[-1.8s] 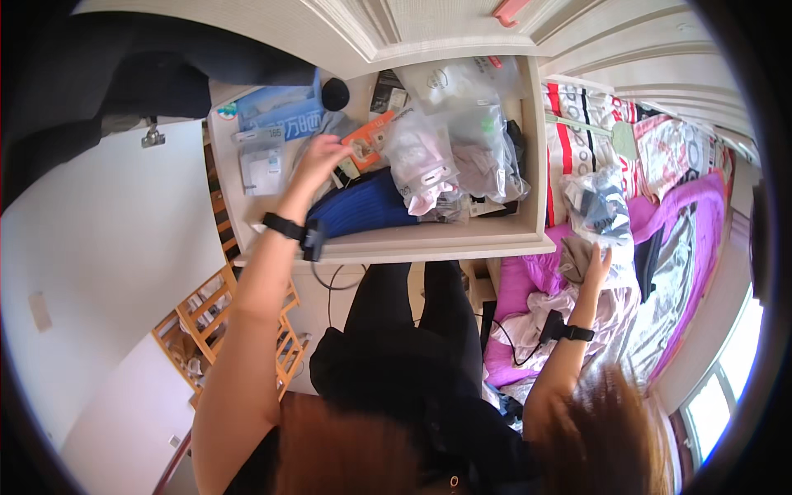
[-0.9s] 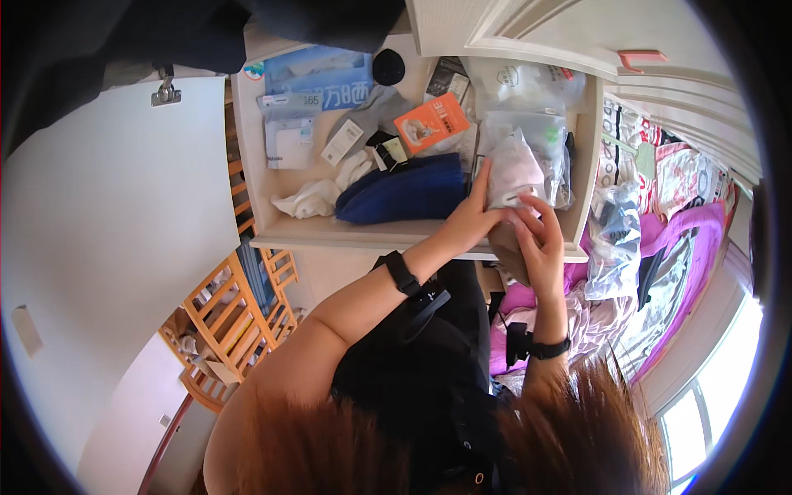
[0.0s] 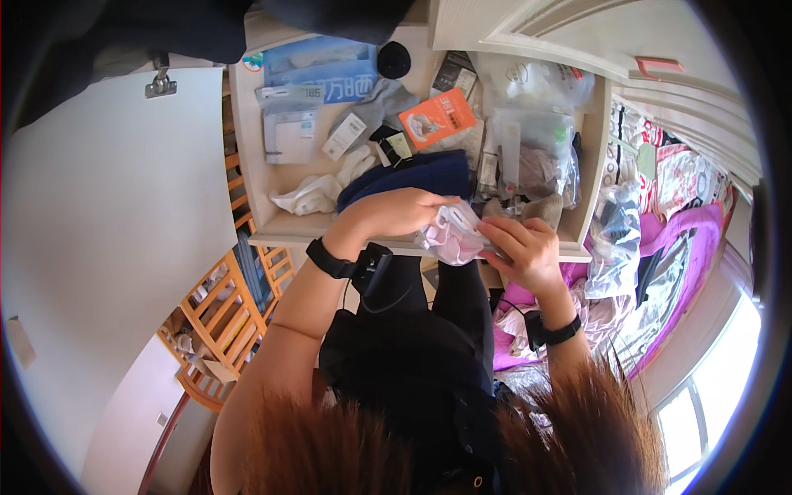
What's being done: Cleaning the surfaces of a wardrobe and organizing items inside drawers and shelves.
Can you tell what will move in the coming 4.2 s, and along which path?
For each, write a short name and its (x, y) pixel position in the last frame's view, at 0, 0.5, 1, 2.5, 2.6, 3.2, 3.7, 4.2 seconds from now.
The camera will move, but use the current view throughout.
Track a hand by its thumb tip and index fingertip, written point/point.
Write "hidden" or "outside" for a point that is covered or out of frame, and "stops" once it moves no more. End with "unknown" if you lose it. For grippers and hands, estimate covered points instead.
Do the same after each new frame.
gray-brown cleaning cloth: (540, 213) (512, 203) (511, 213) (510, 193) (514, 197) (533, 215) stops
frosted pouch with pink garment: (454, 234) (484, 175) (465, 196) (469, 176) (470, 182) (439, 218) (446, 215) (449, 217)
left hand: (435, 221)/(455, 201) (463, 211)/(479, 163) (446, 182)/(446, 170) (458, 192)/(461, 177) (458, 196)/(460, 182) (433, 225)/(434, 185) (433, 225)/(437, 221) (434, 229)/(446, 223)
right hand: (492, 243)/(490, 229) (525, 164)/(524, 166) (507, 179)/(512, 175) (492, 184)/(501, 176) (495, 189)/(504, 180) (472, 232)/(475, 221) (469, 236)/(474, 228) (473, 239)/(480, 232)

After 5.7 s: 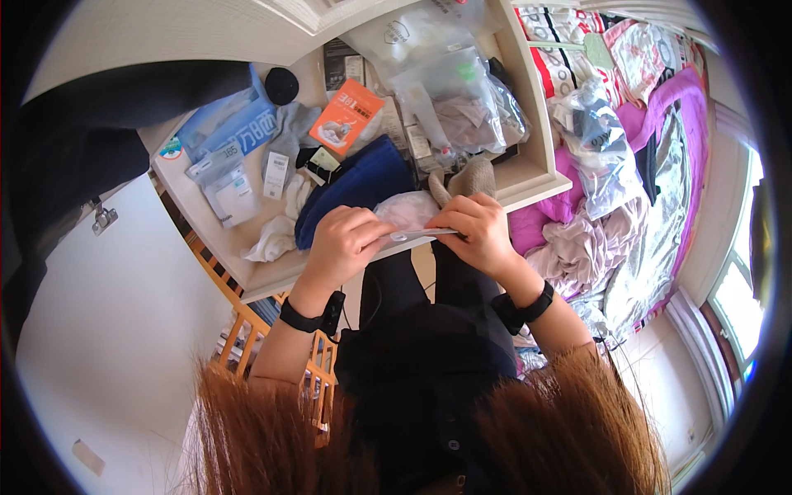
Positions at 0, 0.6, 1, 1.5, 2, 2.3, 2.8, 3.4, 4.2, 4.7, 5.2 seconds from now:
gray-brown cleaning cloth: (470, 181) (465, 182) (472, 157) (404, 228) (446, 211) (442, 206) (449, 247) (397, 192) (405, 198) (377, 177) (357, 273)
frosted pouch with pink garment: (407, 217) (376, 201) (288, 173) (327, 226) (398, 121) (404, 109) (382, 138) (274, 218) (252, 246) (236, 249) (232, 274)
clear pouch with green logo and mauve garment: (454, 106) (454, 106) (382, 156) (350, 233) (416, 162) (424, 147) (419, 192) (314, 236) (295, 278) (268, 284) (267, 312)
frosted size-165 pouch with white garment: (226, 186) (226, 186) (226, 186) (226, 186) (226, 186) (222, 187) (259, 203) (275, 213) (294, 225) (290, 224) (283, 241)
clear packet of socks with white header: (421, 144) (421, 144) (421, 144) (421, 144) (421, 144) (421, 144) (421, 144) (421, 144) (411, 122) (384, 123) (299, 207)
left hand: (384, 236)/(387, 227) (341, 219)/(345, 212) (280, 209)/(270, 200) (306, 216)/(310, 200) (257, 176)/(213, 173) (256, 175)/(213, 175) (250, 214)/(264, 194) (322, 288)/(302, 233) (275, 277)/(285, 253) (278, 276)/(286, 253) (256, 288)/(263, 266)
right hand: (442, 235)/(437, 227) (478, 146)/(495, 128) (441, 194)/(440, 182) (393, 236)/(388, 173) (434, 189)/(433, 174) (447, 161)/(443, 150) (439, 198)/(424, 193) (344, 233)/(355, 224) (402, 146)/(430, 148) (386, 177)/(397, 166) (338, 266)/(341, 245)

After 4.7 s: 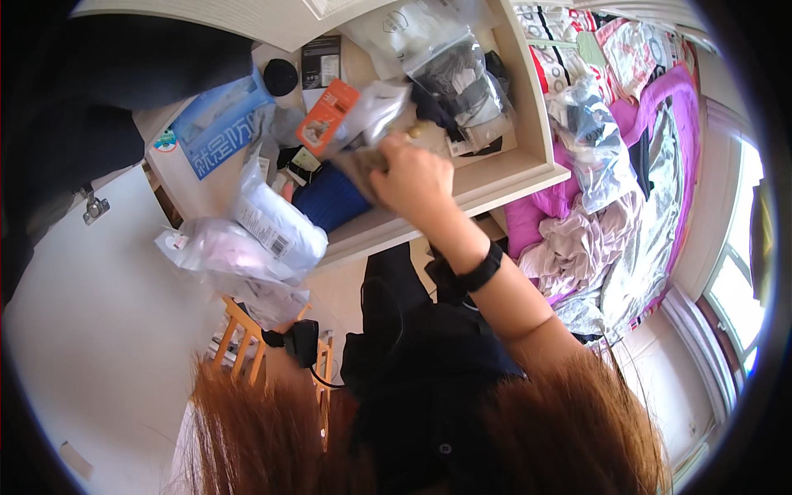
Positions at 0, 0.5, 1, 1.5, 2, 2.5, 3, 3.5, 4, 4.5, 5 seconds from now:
gray-brown cleaning cloth: (368, 171) (351, 269) (353, 139) (344, 145) (564, 218) (617, 304) hidden hidden hidden hidden hidden
frosted pouch with pink garment: (223, 251) (219, 278) (201, 285) (207, 267) (265, 183) (548, 155) (660, 279) (697, 281) hidden hidden (732, 121)
clear pouch with green logo and mauve garment: (257, 287) (258, 317) (240, 314) (242, 303) (290, 254) (485, 226) (629, 312) (675, 295) hidden hidden (726, 136)
frosted size-165 pouch with white garment: (278, 220) (272, 239) (245, 247) (258, 238) (365, 199) (632, 302) (677, 335) (717, 297) hidden hidden hidden
clear packet of socks with white header: (374, 114) (289, 200) (296, 236) (308, 231) (404, 188) hidden hidden hidden hidden hidden hidden
clear sock packet with black label: (322, 67) (322, 67) (311, 74) (305, 79) (559, 156) (673, 236) (673, 236) hidden hidden hidden hidden
left hand: (267, 279)/(274, 255) (244, 292)/(251, 269) (239, 294)/(245, 273) (236, 276)/(242, 254) (294, 207)/(305, 181) (568, 184)/(567, 162) (658, 304)/(658, 293) (691, 286)/(705, 248) unknown
right hand: (377, 170)/(388, 159) (330, 263)/(332, 241) (321, 81)/(354, 64) (314, 102)/(335, 87) (592, 168)/(582, 149) (644, 275)/(645, 235) (646, 312)/(656, 293) (675, 326)/(668, 280) unknown

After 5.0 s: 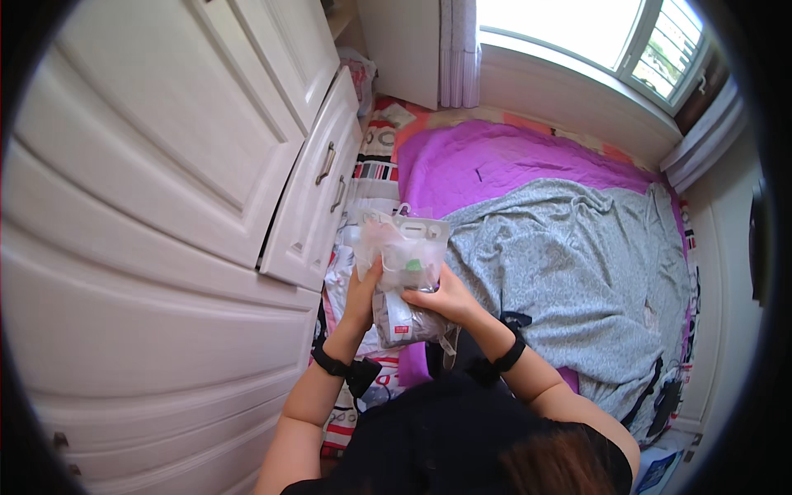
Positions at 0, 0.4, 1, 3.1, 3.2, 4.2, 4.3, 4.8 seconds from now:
gray-brown cleaning cloth: hidden hidden (417, 166) hidden hidden (310, 19) hidden hidden
frosted pouch with pink garment: (387, 241) (471, 150) (366, 99) outside outside outside outside outside
clear pouch with green logo and mauve garment: (408, 287) (484, 209) (385, 147) (340, 15) (337, 9) (289, 11) stops
clear packet of socks with white header: hidden hidden (378, 77) outside outside hidden hidden hidden
left hand: (378, 260)/(382, 249) (458, 184)/(457, 186) (359, 143)/(362, 145) (339, 18)/(317, 10) (343, 21)/(323, 7) (308, 23)/(292, 13) (305, 12)/(293, 1) (293, 20)/(284, 13)
right hand: (405, 298)/(417, 254) (484, 212)/(473, 201) (398, 155)/(388, 134) (341, 15)/(349, 7) (339, 7)/outside (287, 18)/(285, 12) (278, 14)/(277, 11) (289, 13)/(286, 5)

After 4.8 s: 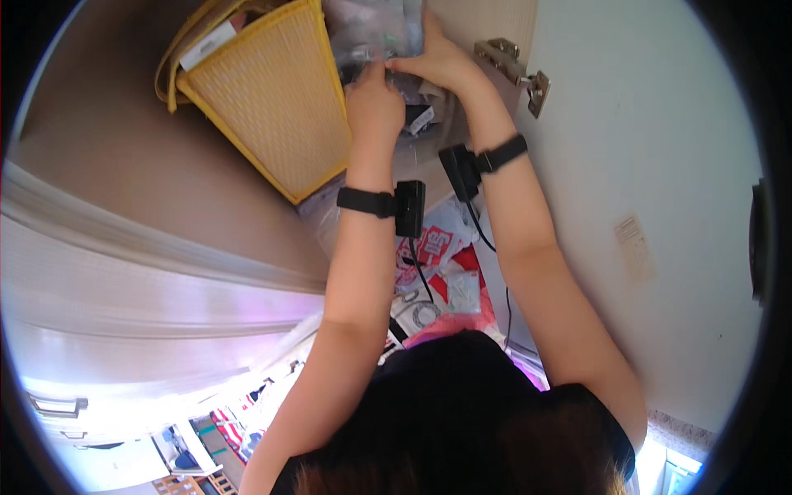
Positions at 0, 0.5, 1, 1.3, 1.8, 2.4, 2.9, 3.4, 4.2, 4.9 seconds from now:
gray-brown cleaning cloth: hidden hidden hidden hidden (471, 299) (461, 328) (453, 311) (460, 227) (372, 191) (415, 277)
frosted pouch with pink garment: (369, 19) (368, 44) (424, 80) stops
clear pouch with green logo and mauve garment: (386, 52) (397, 82) (439, 146) stops
frosted size-165 pouch with white garment: (399, 2) (408, 18) (418, 35) stops
clear packet of socks with white header: hidden outside (420, 1) stops
white packet with red label: (463, 292) (463, 292) (463, 292) (463, 292) (463, 292) (465, 296) (445, 292) (415, 191) (351, 159) (365, 189)
left hand: (387, 84)/(379, 54) (410, 94)/(394, 60) (415, 165)/(406, 133) (427, 178)/(412, 143) (414, 236)/(417, 214) (422, 316)/(432, 311) (429, 320)/(439, 291) (390, 241)/(393, 206) (384, 202)/(355, 173) (412, 249)/(402, 229)
right hand: (392, 57)/(407, 23) (389, 50)/(380, 27) (430, 117)/(440, 71) (491, 167)/(485, 156) (477, 277)/(474, 276) (462, 314)/(479, 311) (456, 290)/(455, 295) (485, 190)/(459, 188) (380, 196)/(368, 161) (451, 247)/(439, 229)

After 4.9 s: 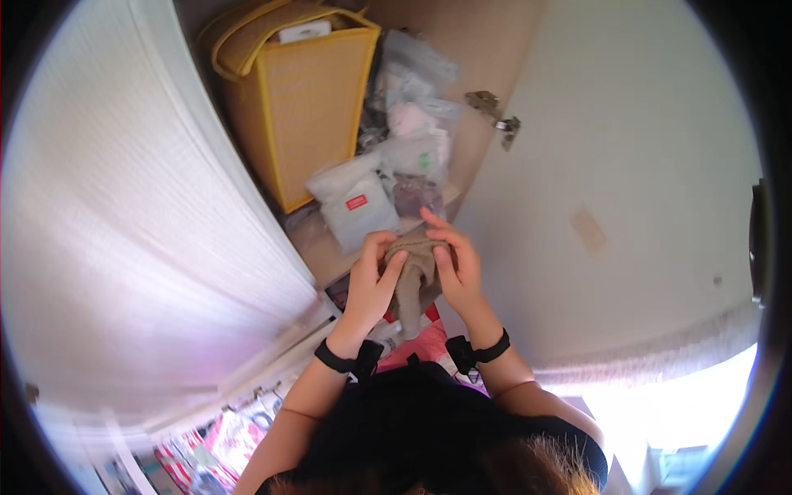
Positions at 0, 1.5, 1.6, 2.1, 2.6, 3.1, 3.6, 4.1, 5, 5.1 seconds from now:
gray-brown cleaning cloth: (415, 272) (587, 190) (622, 273) (609, 286) (526, 225) (479, 275) (295, 406) (109, 493) (123, 408) (106, 424)
white wardrobe door: (619, 210) (655, 231) (658, 230) (650, 232) (646, 246) (625, 227) (437, 480) outside hidden hidden
left hand: (405, 255)/(396, 239) (619, 204)/(598, 136) (624, 327)/(649, 291) (596, 314)/(630, 303) (552, 204)/(524, 160) (471, 285)/(461, 242) (283, 402)/(267, 378) (170, 488)/(120, 479) outside outside/(169, 493)
right hand: (441, 248)/(434, 233) (615, 350)/(616, 315) (615, 350)/(614, 315) (616, 350)/(619, 315) (596, 363)/(603, 332) (509, 358)/(580, 336) (364, 310)/(408, 265) (105, 425)/(77, 424) (127, 390)/(107, 394) (97, 400)/(79, 403)

